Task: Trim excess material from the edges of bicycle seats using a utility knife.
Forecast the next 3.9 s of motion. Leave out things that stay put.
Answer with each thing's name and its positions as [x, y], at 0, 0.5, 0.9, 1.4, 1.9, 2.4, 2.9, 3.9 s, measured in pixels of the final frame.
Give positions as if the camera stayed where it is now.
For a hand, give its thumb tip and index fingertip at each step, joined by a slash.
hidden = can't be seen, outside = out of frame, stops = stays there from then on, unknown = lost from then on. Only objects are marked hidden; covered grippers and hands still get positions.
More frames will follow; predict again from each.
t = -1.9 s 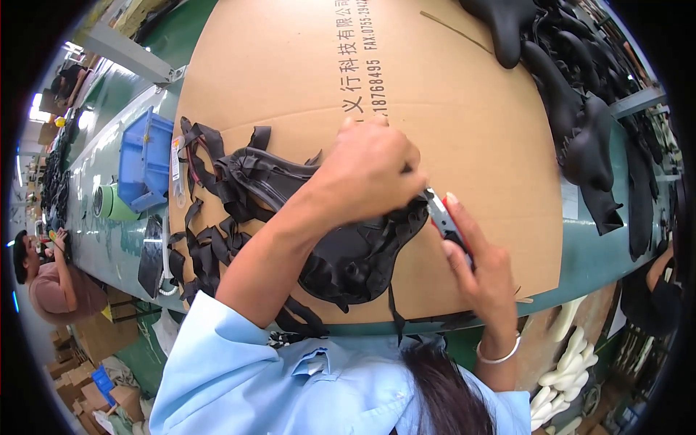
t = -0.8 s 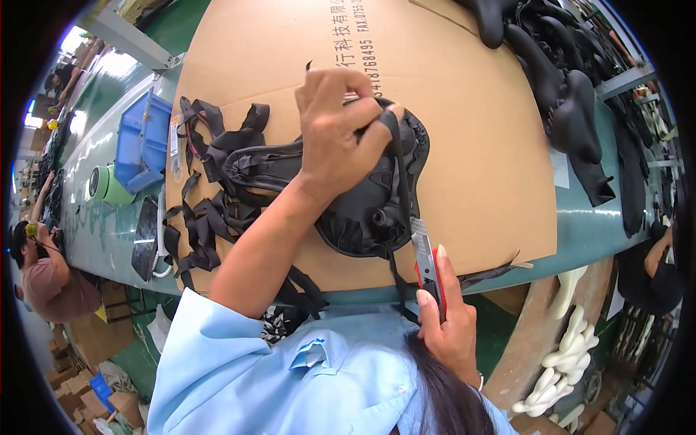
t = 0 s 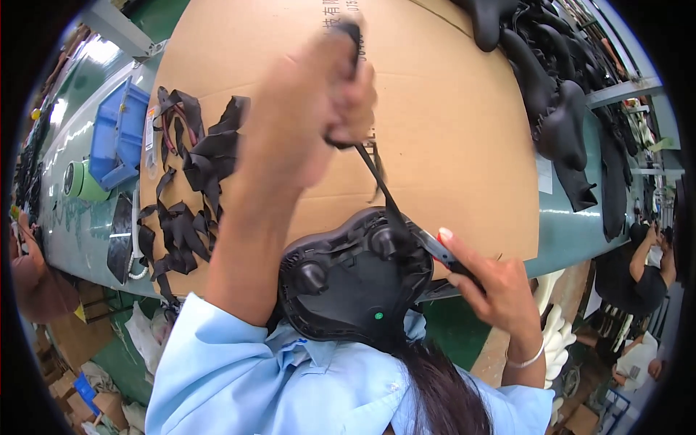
red utility knife: [444, 253] [426, 305] [467, 184] [464, 245] [526, 79] [456, 35] [475, 218] [462, 194]
black bicycle seat: [357, 285] [372, 271] [386, 257] [370, 243] [202, 0] outside outside hidden
black bicycle seat: [485, 14] [485, 14] [485, 14] [485, 14] [485, 14] outside [391, 129] [370, 146]
black strip of trim: [364, 154] [285, 142] [242, 138] stops
right hand: [457, 284]/[444, 235] [426, 332]/[447, 293] [419, 221]/[460, 173] [445, 264]/[462, 223] [509, 78]/[520, 72] [461, 49]/[462, 38] [449, 230]/[462, 215] [458, 212]/[477, 162]

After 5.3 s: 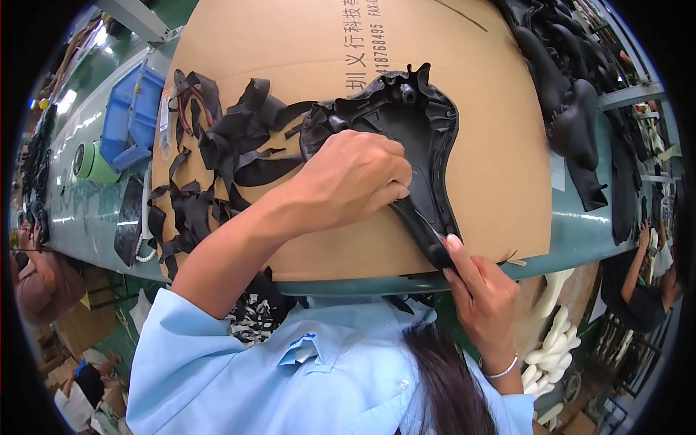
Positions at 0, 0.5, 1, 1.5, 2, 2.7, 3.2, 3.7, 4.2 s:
red utility knife: [448, 248] [516, 257] [467, 272] [448, 274] [465, 251] [489, 203] [479, 233] [457, 184] [437, 187]
black bicycle seat: [391, 147] [391, 144] [391, 149] [393, 156] [399, 170] [358, 170] [358, 178] [330, 141] [343, 146]
left hand: [398, 193]/[394, 186] [408, 197]/[400, 192] [431, 202]/[424, 189] [444, 197]/[433, 189] [454, 116]/[442, 102] [430, 194]/[398, 190] [410, 195]/[405, 205] [411, 155]/[405, 150] [413, 45]/[409, 59]
right hand: [455, 270]/[456, 235] [514, 270]/[502, 236] [477, 273]/[480, 240] [455, 263]/[454, 227] [454, 251]/[456, 226] [483, 217]/[494, 181] [476, 256]/[459, 204] [466, 208]/[459, 161] [430, 208]/[449, 157]

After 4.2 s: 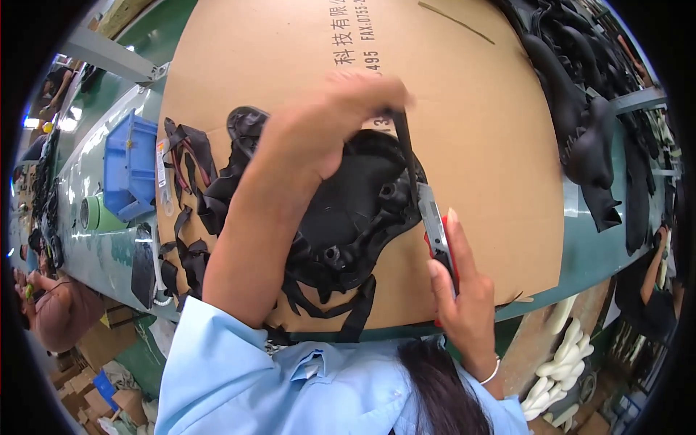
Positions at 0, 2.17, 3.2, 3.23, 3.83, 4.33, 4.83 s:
red utility knife: [438, 245] [461, 318] [527, 264] [525, 263] [520, 266] [502, 239] [499, 237]
black bicycle seat: [339, 207] [380, 289] outside outside outside hidden hidden
black bicycle seat: [552, 82] [552, 82] [552, 82] [552, 82] [594, 32] [374, 190] [378, 191]
black strip of trim: [403, 136] [291, 140] [264, 108] stops
left hand: [406, 95]/[404, 110] [117, 65]/[121, 112] [428, 8]/[416, 12] [463, 22]/[446, 24] unknown
right hand: [431, 265]/[452, 212] [456, 344]/[473, 300] [512, 263]/[523, 248] [509, 264]/[521, 250] [506, 267]/[518, 251] [481, 252]/[498, 226] [487, 254]/[507, 216]

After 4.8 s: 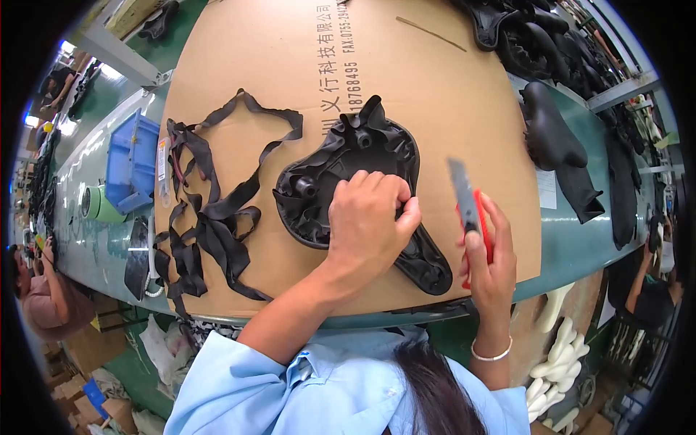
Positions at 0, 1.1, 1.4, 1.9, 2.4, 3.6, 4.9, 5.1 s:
red utility knife: [473, 221] [456, 274] [446, 313] [425, 283] [497, 288] [435, 207] [437, 255] [433, 215]
black bicycle seat: [359, 185] [365, 189] [370, 186] [379, 192] [363, 193] [351, 219] [325, 201] [315, 210]
left hand: [412, 203]/[397, 207] [408, 225]/[396, 226] [387, 262]/[392, 247] [379, 237]/[379, 229] [380, 245]/[377, 238] [291, 169]/[295, 166] [372, 221]/[369, 228] [385, 194]/[364, 183]
right hand: [462, 236]/[481, 201] [464, 289]/[457, 252] [447, 332]/[462, 299] [435, 307]/[429, 279] [505, 303]/[486, 276] [411, 223]/[422, 195] [441, 277]/[444, 236] [443, 235]/[433, 189]

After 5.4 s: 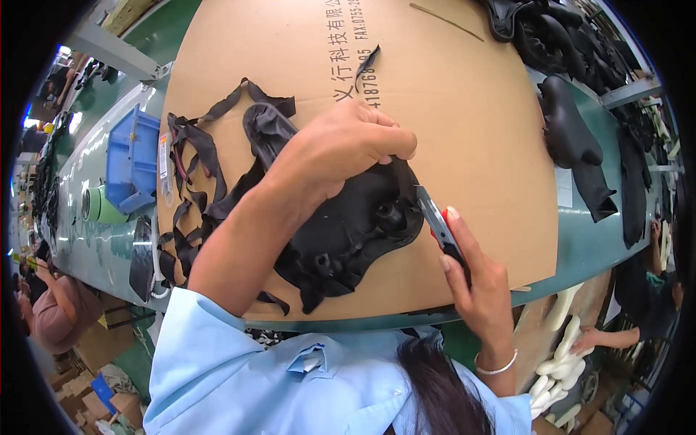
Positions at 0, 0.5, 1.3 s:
red utility knife: [440, 231] [427, 287] [418, 293]
black bicycle seat: [343, 217] [357, 278] [329, 214]
black strip of trim: [402, 171] [327, 142] [344, 151]
left hand: [404, 151]/[392, 166] [300, 97]/[333, 157] [335, 110]/[341, 107]
right hand: [445, 259]/[454, 208] [421, 306]/[443, 261] [417, 320]/[427, 275]

